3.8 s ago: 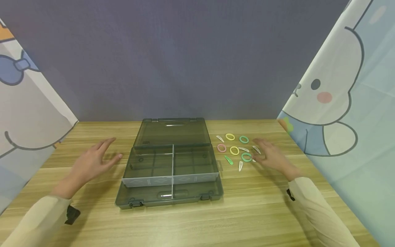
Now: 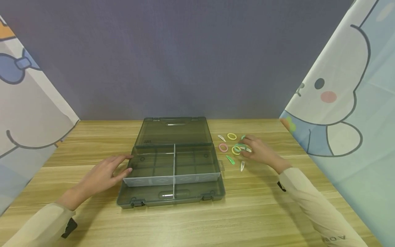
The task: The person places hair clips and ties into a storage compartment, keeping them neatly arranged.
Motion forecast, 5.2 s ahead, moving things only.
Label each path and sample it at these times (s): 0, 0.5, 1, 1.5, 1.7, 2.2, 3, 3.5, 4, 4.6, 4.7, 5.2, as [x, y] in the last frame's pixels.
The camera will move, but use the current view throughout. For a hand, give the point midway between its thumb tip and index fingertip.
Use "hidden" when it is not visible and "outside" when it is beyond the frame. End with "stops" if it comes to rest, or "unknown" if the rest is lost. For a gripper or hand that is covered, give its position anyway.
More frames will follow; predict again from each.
green hair tie: [240, 148] [230, 146] [218, 146] [204, 150] [198, 153] [189, 160] [188, 159] [184, 158] stops
right hand: [241, 150] [230, 150] [217, 148] [203, 153] [197, 155] [187, 159] [184, 162] [180, 161] [180, 160] [183, 159] [185, 158] [195, 154]

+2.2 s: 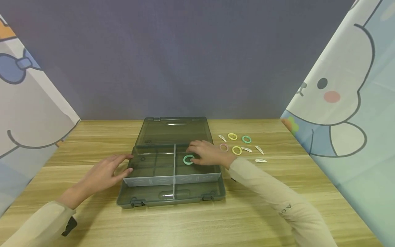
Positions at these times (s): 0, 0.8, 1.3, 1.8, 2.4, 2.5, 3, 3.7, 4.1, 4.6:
right hand: [187, 159] [185, 162] [181, 161] [180, 161] [183, 159] [185, 158] [196, 154] [216, 146] [220, 146] [222, 149]

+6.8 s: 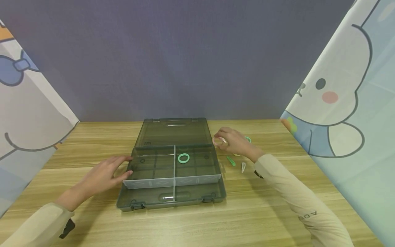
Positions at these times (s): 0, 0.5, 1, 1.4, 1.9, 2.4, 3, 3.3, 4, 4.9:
pink hair tie: [218, 141] [207, 148] [199, 154] [197, 158] stops
right hand: [217, 143] [205, 151] [197, 158] [194, 162] [193, 161] [193, 162] [193, 162] [194, 160] [204, 151] [226, 148]

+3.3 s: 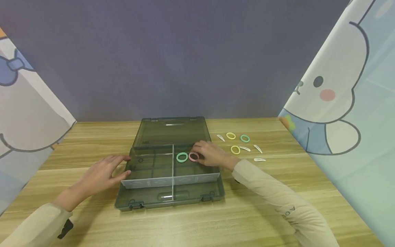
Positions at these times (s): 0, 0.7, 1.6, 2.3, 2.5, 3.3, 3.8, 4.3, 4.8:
yellow hair tie: [235, 150] hidden hidden [236, 150] [236, 150] [235, 149] [231, 146] [225, 145] [216, 146]
right hand: [192, 160] [203, 150] [224, 147] [233, 151] [233, 152] [233, 151] [230, 148] [223, 147] [213, 148]

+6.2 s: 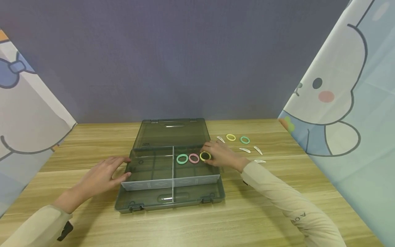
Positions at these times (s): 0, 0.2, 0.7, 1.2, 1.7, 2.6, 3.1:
right hand: [202, 159] [202, 159] [203, 159] [203, 159] [205, 153] [222, 142] [228, 140]

